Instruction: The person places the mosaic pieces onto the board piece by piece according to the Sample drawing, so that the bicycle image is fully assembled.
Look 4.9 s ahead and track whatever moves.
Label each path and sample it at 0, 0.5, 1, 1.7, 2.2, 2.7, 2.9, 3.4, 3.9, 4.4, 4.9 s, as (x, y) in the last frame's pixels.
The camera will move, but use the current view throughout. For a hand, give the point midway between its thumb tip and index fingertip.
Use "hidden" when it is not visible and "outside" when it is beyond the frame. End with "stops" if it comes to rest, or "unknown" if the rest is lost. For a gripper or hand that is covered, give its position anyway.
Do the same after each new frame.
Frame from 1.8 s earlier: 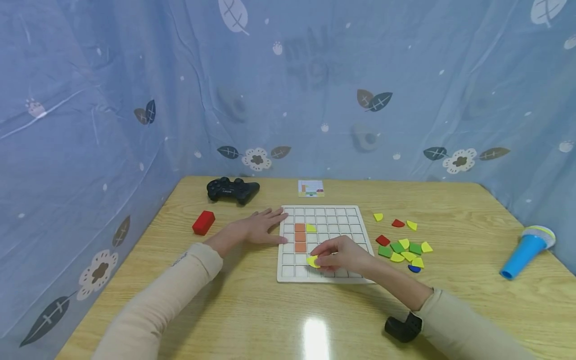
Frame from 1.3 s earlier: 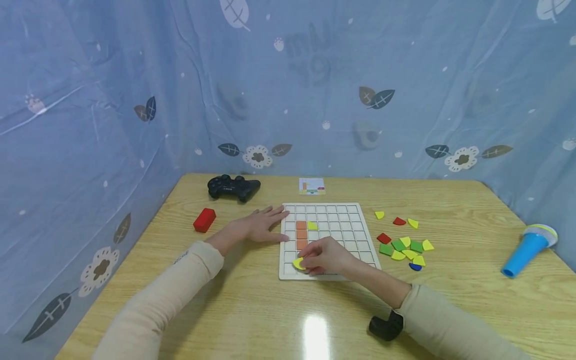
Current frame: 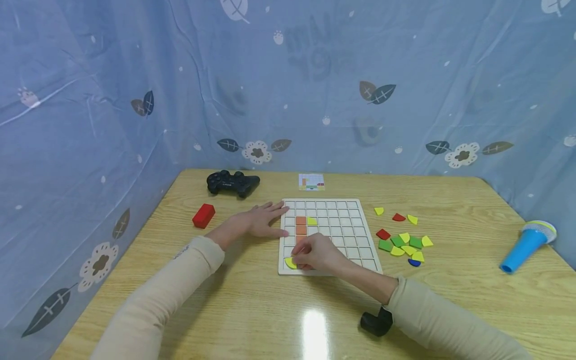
right hand: (294, 262) (294, 257) (286, 256) (313, 248) (364, 240) (413, 231) (423, 231) (423, 247) (423, 252) (422, 257) (422, 258)

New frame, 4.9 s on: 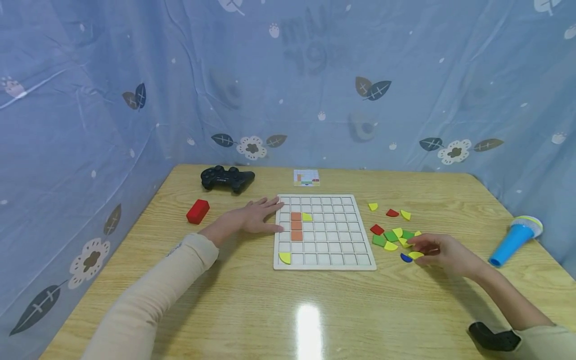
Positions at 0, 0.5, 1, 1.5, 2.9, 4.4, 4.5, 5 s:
yellow quarter-circle mosaic piece: (416, 255) (418, 249) (387, 239) (340, 237) (285, 246) stops
right hand: (415, 253) (417, 250) (392, 239) (343, 235) (285, 239) (284, 238) (286, 236) (321, 228)

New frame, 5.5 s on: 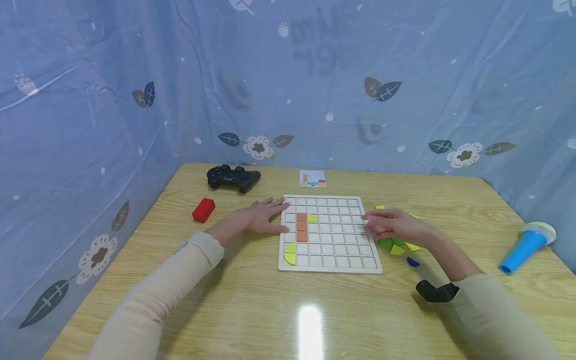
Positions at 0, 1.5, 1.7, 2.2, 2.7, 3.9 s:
yellow quarter-circle mosaic piece: (397, 250) (396, 252) (396, 252) (397, 252) (394, 252) (350, 242)
right hand: (369, 220) (400, 248) (398, 250) (396, 251) (396, 254) (354, 246)

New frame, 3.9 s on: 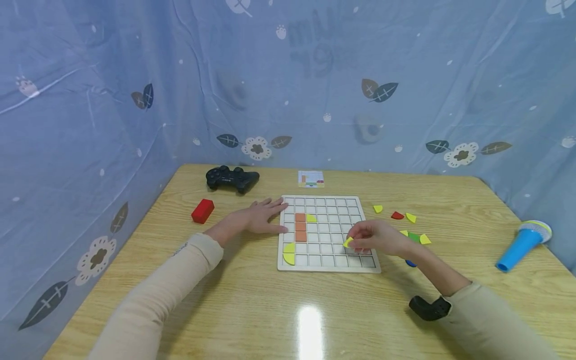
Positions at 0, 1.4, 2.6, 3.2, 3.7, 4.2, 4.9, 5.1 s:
yellow quarter-circle mosaic piece: (348, 242) (302, 259) stops
right hand: (353, 246) (302, 257) (321, 249) (365, 237) (397, 224) (415, 230) (410, 243) (407, 246)

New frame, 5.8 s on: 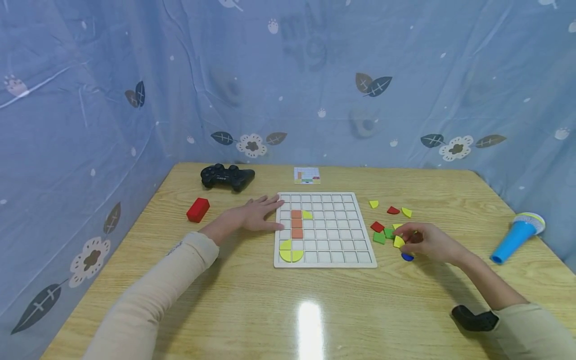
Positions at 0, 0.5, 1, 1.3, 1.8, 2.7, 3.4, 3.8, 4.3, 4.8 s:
yellow quarter-circle mosaic piece: (399, 242) (394, 237) (359, 235) (338, 237) (316, 239) (298, 244) stops
right hand: (400, 243) (397, 239) (361, 235) (340, 236) (317, 240) (299, 242) (299, 238) (314, 234) (350, 217) (379, 215)

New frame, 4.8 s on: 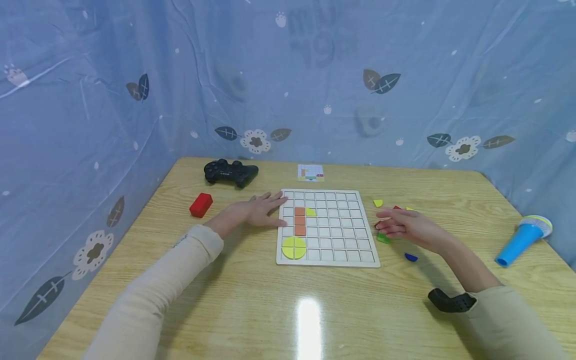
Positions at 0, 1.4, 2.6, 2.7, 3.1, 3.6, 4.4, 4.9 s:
green square mosaic piece: (383, 238) (381, 238) (380, 240) (380, 241) (380, 242) (382, 240) (362, 235) (337, 237)
right hand: (383, 215) (385, 233) (379, 239) (380, 240) (381, 240) (380, 242) (365, 233) (340, 235)

